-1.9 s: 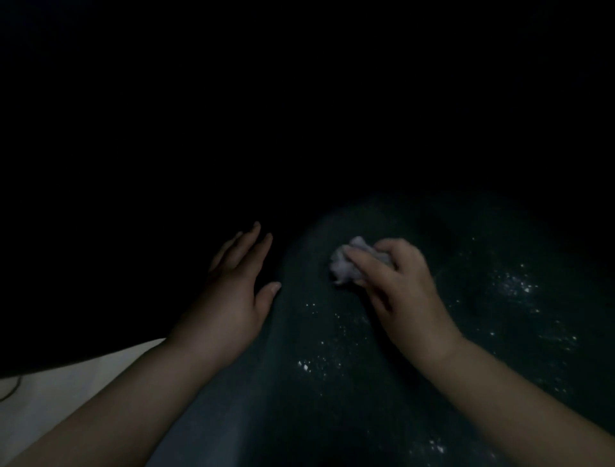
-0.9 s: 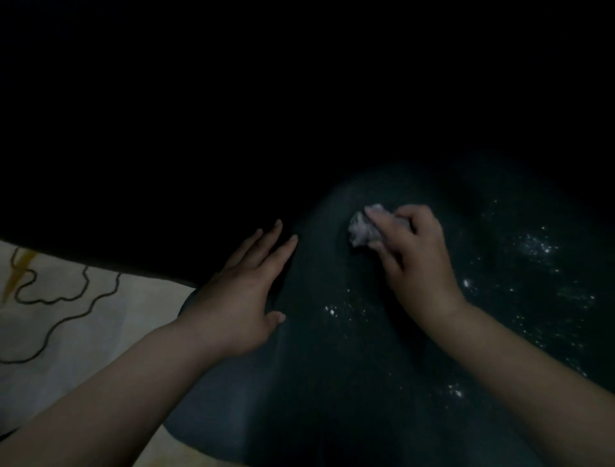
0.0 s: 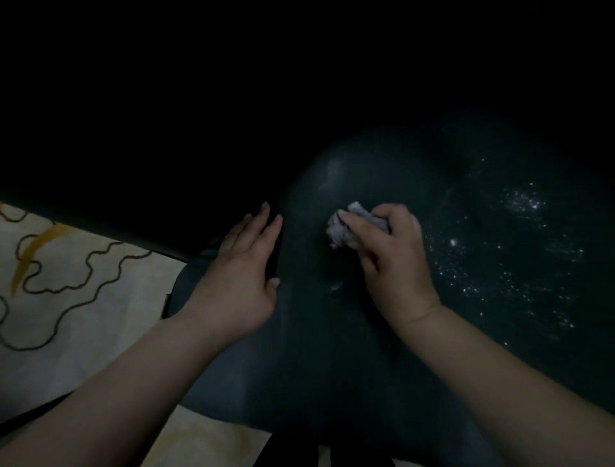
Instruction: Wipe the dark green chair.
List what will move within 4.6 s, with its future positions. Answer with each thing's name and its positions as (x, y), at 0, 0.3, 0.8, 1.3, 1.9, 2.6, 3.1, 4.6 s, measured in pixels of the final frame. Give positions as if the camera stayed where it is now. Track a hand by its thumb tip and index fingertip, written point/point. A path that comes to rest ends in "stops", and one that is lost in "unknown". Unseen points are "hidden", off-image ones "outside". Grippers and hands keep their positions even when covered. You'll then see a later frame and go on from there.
small grey cleaning cloth: (352, 226) (373, 250) (400, 248) (395, 300) (452, 250) (461, 169) (485, 155) (546, 180)
left hand: (280, 275)/(279, 207) (295, 294)/(295, 220) (323, 309)/(321, 230) (330, 316)/(336, 242) (367, 267)/(361, 191) (391, 229)/(387, 157) (402, 211)/(400, 139) (454, 233)/(465, 163)
right hand: (360, 243)/(346, 212) (377, 263)/(361, 237) (403, 270)/(393, 235) (400, 318)/(384, 285) (448, 272)/(447, 235) (458, 188)/(462, 154) (476, 175)/(484, 140) (528, 195)/(537, 172)

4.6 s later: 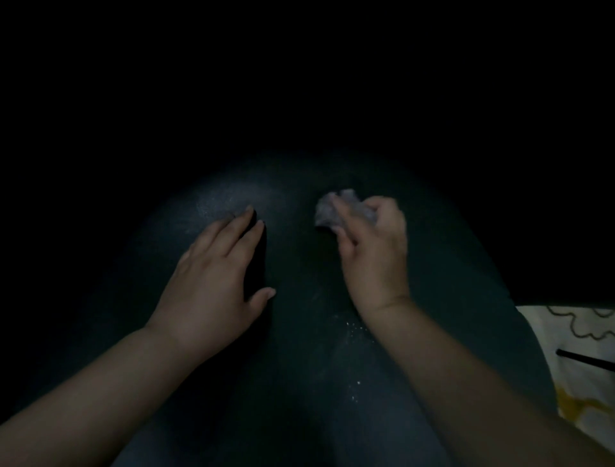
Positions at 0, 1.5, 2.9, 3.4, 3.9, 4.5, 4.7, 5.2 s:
small grey cleaning cloth: (339, 210) (337, 318) (287, 383) (291, 377) (328, 446) hidden hidden hidden
left hand: (275, 293)/(261, 218) (283, 366)/(282, 284) (244, 380)/(252, 311) (234, 382)/(236, 318) (149, 461)/(138, 370) unknown
right hand: (332, 226)/(326, 206) (335, 337)/(332, 305) (275, 404)/(280, 368) (283, 398)/(282, 366) outside/(323, 431) unknown

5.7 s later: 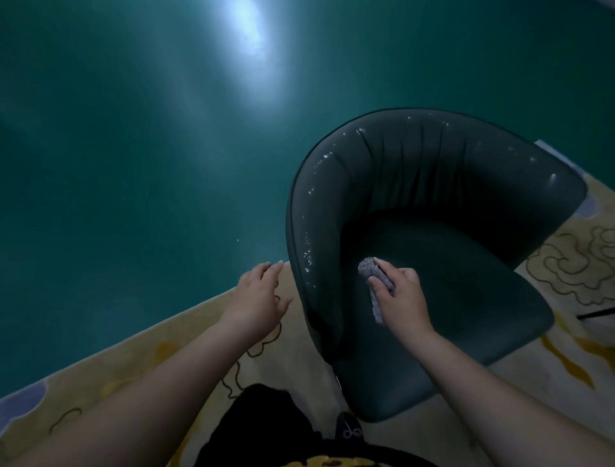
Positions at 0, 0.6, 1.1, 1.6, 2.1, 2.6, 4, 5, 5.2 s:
small grey cleaning cloth: (375, 277) (341, 268) (318, 265) (332, 261) (312, 270) (318, 259) (315, 219) (316, 195) (316, 199)
left hand: (289, 294)/(278, 256) (292, 256)/(284, 213) (299, 261)/(292, 215) (298, 262)/(292, 214) (297, 259)/(294, 213) (296, 251)/(294, 211) (298, 245)/(287, 200) (297, 211)/(298, 167) (298, 206)/(300, 165)
right hand: (373, 278)/(376, 259) (341, 266)/(351, 254) (316, 267)/(329, 252) (332, 260)/(343, 247) (308, 277)/(310, 255) (315, 263)/(316, 245) (312, 226)/(310, 209) (311, 200)/(314, 185) (311, 205)/(313, 188)

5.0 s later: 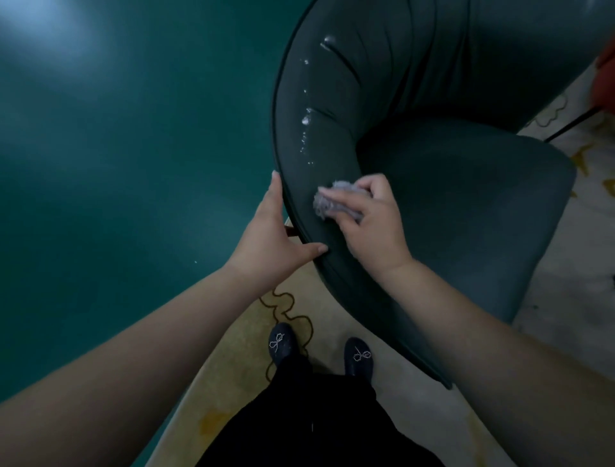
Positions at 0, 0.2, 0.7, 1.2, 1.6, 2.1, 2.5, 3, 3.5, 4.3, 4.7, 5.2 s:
small grey cleaning cloth: (337, 200) (344, 209) (335, 192) (314, 148) (310, 123) (315, 121) (318, 114) (307, 107) (313, 55) (334, 50) (344, 57) (354, 38)
left hand: (329, 247)/(275, 167) (323, 236)/(274, 160) (316, 213)/(266, 144) (318, 203)/(266, 133) (308, 192)/(265, 118) (300, 168)/(264, 97) (299, 167)/(268, 93) (299, 166)/(269, 95) (305, 115)/(285, 61) (301, 88)/(304, 44) (304, 83)/(304, 41) (325, 49)/outside
right hand: (332, 211)/(324, 186) (336, 220)/(330, 194) (330, 201)/(320, 179) (310, 157)/(298, 137) (307, 134)/(295, 113) (312, 132)/(301, 110) (314, 124)/(302, 101) (301, 116)/(288, 96) (309, 63)/(302, 39) (330, 54)/(326, 31) (339, 61)/(338, 39) (349, 38)/(356, 15)

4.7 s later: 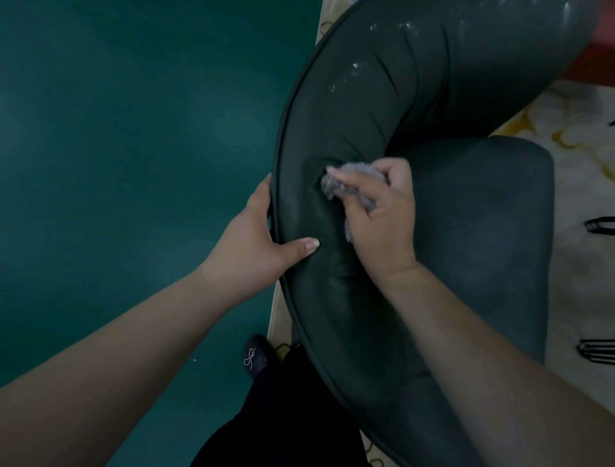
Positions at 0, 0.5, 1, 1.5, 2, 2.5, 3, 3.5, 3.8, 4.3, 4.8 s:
small grey cleaning cloth: (351, 186) (354, 155) (337, 98) (364, 60) (381, 52) (397, 38) (391, 50) (415, 30) (416, 42) (482, 25) (479, 48)
left hand: (316, 240)/(290, 173) (327, 185)/(278, 109) (332, 150)/(307, 74) (326, 114)/(334, 48) (347, 78)/(359, 21) (340, 86)/(353, 24) (361, 69)/outside (374, 67)/outside (387, 59)/outside (444, 35)/outside (445, 31)/outside
right hand: (344, 189)/(338, 167) (348, 156)/(349, 127) (333, 99)/(332, 70) (362, 54)/(368, 32) (376, 53)/(385, 29) (392, 40)/(397, 17) (382, 50)/(392, 25) (412, 26)/(422, 7) (407, 40)/(420, 17) (477, 26)/(501, 3) (471, 49)/(492, 26)

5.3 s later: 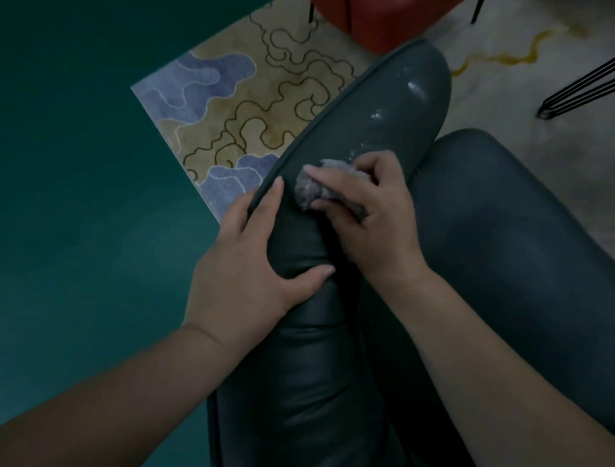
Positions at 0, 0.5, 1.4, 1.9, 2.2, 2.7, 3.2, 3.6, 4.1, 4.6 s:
small grey cleaning cloth: (328, 187) (358, 155) (386, 109) (418, 83) (423, 68) (394, 93) (401, 90) (421, 70) (428, 181) (274, 216)
left hand: (334, 272)/(283, 173) (340, 265)/(289, 159) (381, 173)/(350, 85) (384, 166)/(346, 88) (384, 167)/(344, 89) (384, 168)/(347, 89) (384, 168)/(346, 89) (382, 170)/(347, 84) (347, 191)/(321, 113) (98, 263)/(96, 175)
right hand: (321, 192)/(320, 160) (348, 160)/(353, 127) (376, 116)/(381, 85) (406, 85)/(418, 57) (412, 64)/(427, 38) (387, 92)/(394, 66) (387, 93)/(394, 67) (410, 75)/(424, 50) (421, 169)/(426, 143) (256, 197)/(277, 156)

